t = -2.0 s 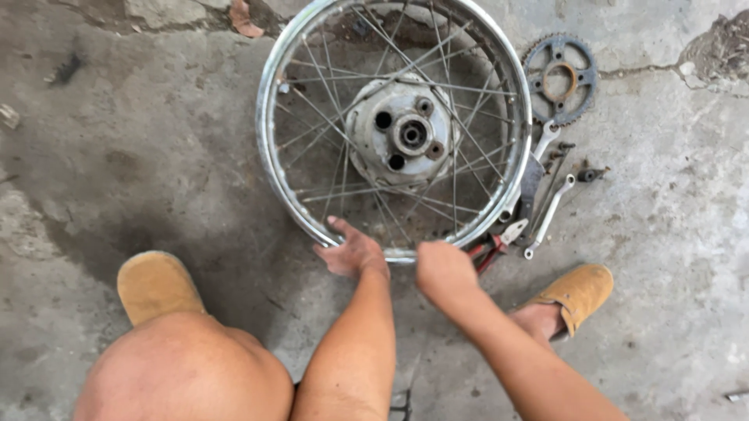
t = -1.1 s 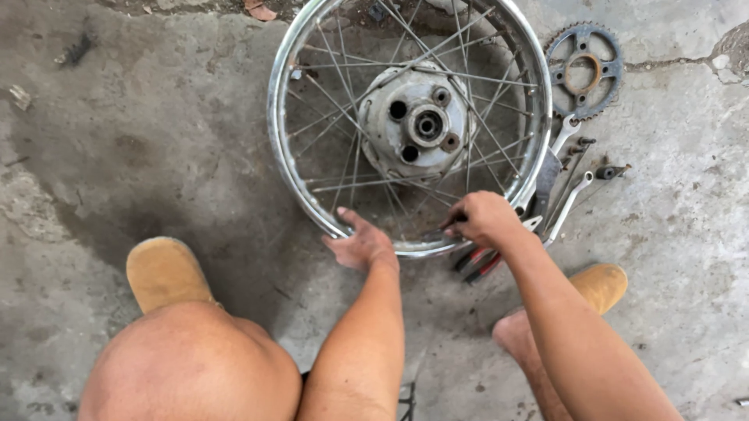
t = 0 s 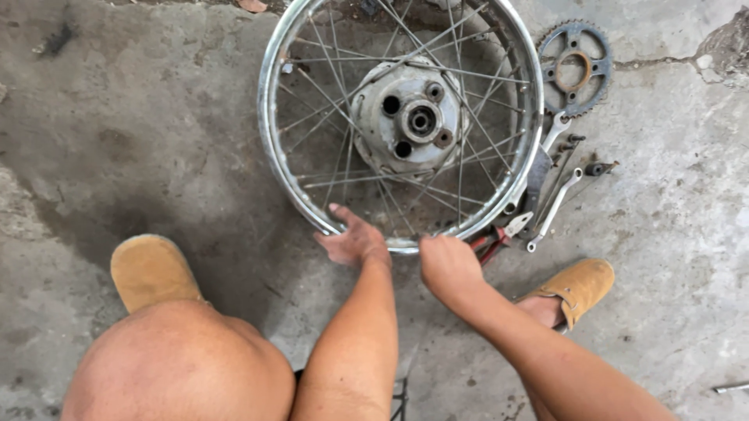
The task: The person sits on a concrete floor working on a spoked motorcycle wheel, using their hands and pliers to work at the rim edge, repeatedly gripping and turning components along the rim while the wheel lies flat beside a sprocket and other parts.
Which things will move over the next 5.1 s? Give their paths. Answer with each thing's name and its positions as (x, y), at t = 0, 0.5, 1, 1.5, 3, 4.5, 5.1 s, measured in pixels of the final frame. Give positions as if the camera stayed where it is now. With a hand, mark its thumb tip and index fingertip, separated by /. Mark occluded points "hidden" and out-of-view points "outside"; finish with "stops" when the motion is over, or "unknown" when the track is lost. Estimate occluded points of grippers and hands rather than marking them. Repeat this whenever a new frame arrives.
small dark metal spoke wrench: (426, 237) (415, 240) (411, 241) (457, 222) (413, 240) (356, 250) (373, 256)
right hand: (431, 254)/(435, 256) (406, 257)/(417, 257) (414, 254)/(416, 255) (454, 228)/(453, 226) (405, 256)/(407, 253) (346, 252)/(356, 253) (369, 255)/(379, 239)

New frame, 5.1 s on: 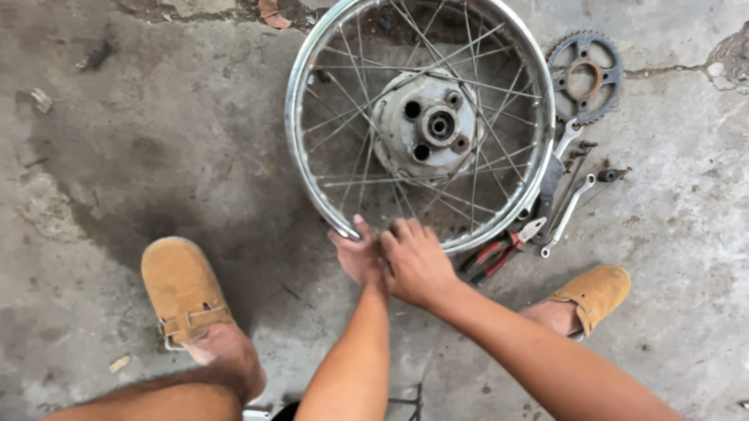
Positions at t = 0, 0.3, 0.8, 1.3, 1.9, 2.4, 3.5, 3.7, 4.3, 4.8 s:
small dark metal spoke wrench: (385, 263) (395, 264) (411, 264) (453, 237) (445, 225) (439, 244) (427, 258) (448, 248) (451, 240) (416, 257)
left hand: (357, 221)/(331, 229) (347, 210)/(318, 231) stops
right hand: (382, 262)/(392, 246) (425, 257)/(431, 269) (404, 272)/(401, 270) (451, 246)/(453, 243) (444, 234)/(446, 229) (446, 246)/(450, 243) (438, 277)/(439, 264) (453, 254)/(455, 252) (456, 241)/(448, 240) (408, 284)/(413, 274)

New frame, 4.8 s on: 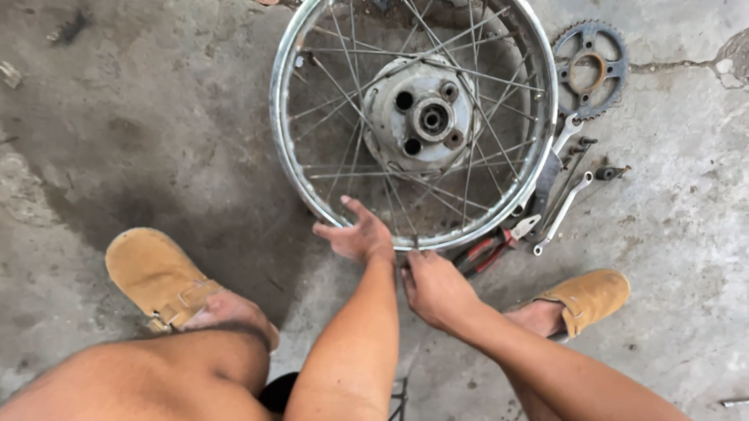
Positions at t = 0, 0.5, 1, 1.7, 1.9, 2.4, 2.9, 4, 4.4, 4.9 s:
small dark metal spoke wrench: (415, 248) (418, 248) (460, 231) (448, 226) (448, 224) (414, 253) (457, 241) (415, 257) (423, 258) (457, 227)
right hand: (406, 275)/(412, 264) (425, 272)/(423, 260) (465, 238)/(447, 231) (478, 235)/(451, 228) (477, 229)/(453, 225) (409, 276)/(411, 277) (442, 240)/(445, 235) (414, 285)/(415, 280) (420, 270)/(420, 260) (474, 216)/(474, 213)

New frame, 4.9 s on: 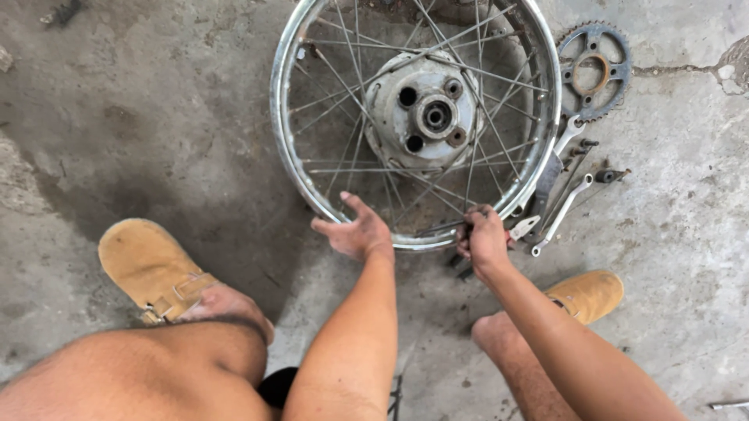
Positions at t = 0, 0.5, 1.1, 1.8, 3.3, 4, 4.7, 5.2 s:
small dark metal spoke wrench: (452, 225) (453, 224) (407, 249) (452, 224) (452, 224) (473, 232) (456, 221) (438, 250)
right hand: (469, 213)/(469, 211) (471, 213)/(473, 211) (397, 279)/(396, 263) (481, 205)/(470, 217) (475, 203)/(453, 226) (475, 222)/(463, 229) (471, 210)/(463, 219) (451, 238)/(438, 244)

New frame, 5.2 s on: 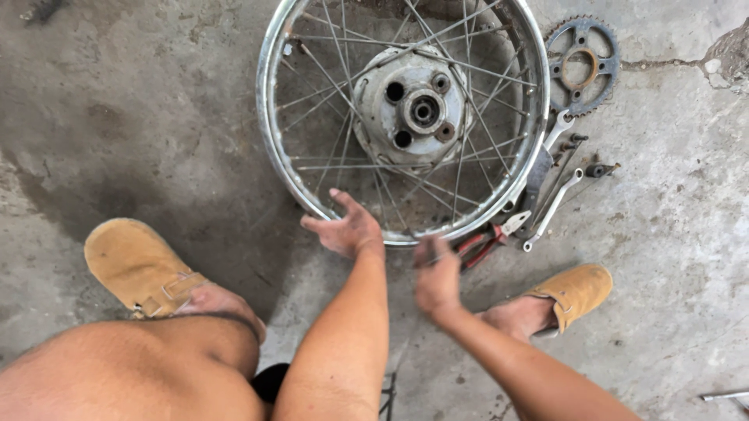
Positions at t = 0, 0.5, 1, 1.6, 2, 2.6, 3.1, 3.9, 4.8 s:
small dark metal spoke wrench: (428, 248) (445, 219) (452, 216) (443, 212) (439, 218) (439, 218) (400, 242) (399, 200) (405, 190)
right hand: (441, 236)/(428, 242) (463, 213)/(452, 214) (457, 210)/(448, 211) (450, 209)/(442, 223) (448, 209)/(441, 219) (449, 215)/(440, 224) (398, 261)/(398, 248) (407, 213)/(409, 207) (397, 199)/(406, 206)

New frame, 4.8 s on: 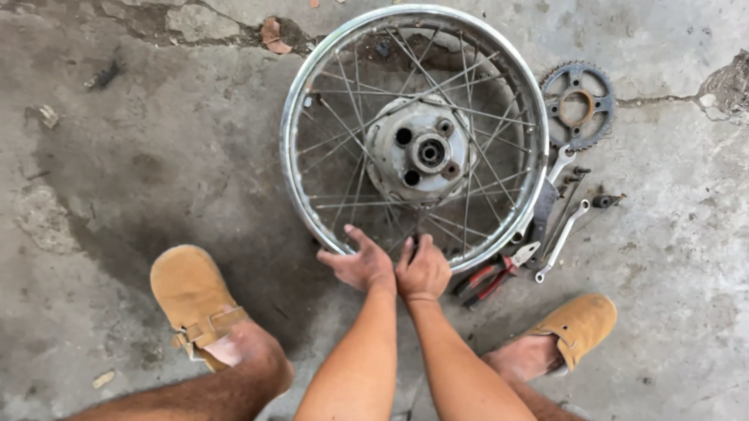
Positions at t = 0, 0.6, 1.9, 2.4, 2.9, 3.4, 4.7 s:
small dark metal spoke wrench: (415, 232) (427, 223) (465, 253) (454, 249) (464, 244) (427, 262) (471, 228)
left hand: (346, 226)/(322, 247) (360, 224)/(322, 241) (418, 277)/(405, 268) (419, 256)/(414, 243) (412, 260)/(407, 252) (406, 284)/(415, 253) (417, 284)/(413, 244)
right hand: (408, 240)/(418, 247) (418, 229)/(425, 232) (475, 244)/(460, 251) (465, 244)/(451, 248) (465, 238)/(461, 243) (420, 265)/(428, 254) (475, 221)/(468, 223)

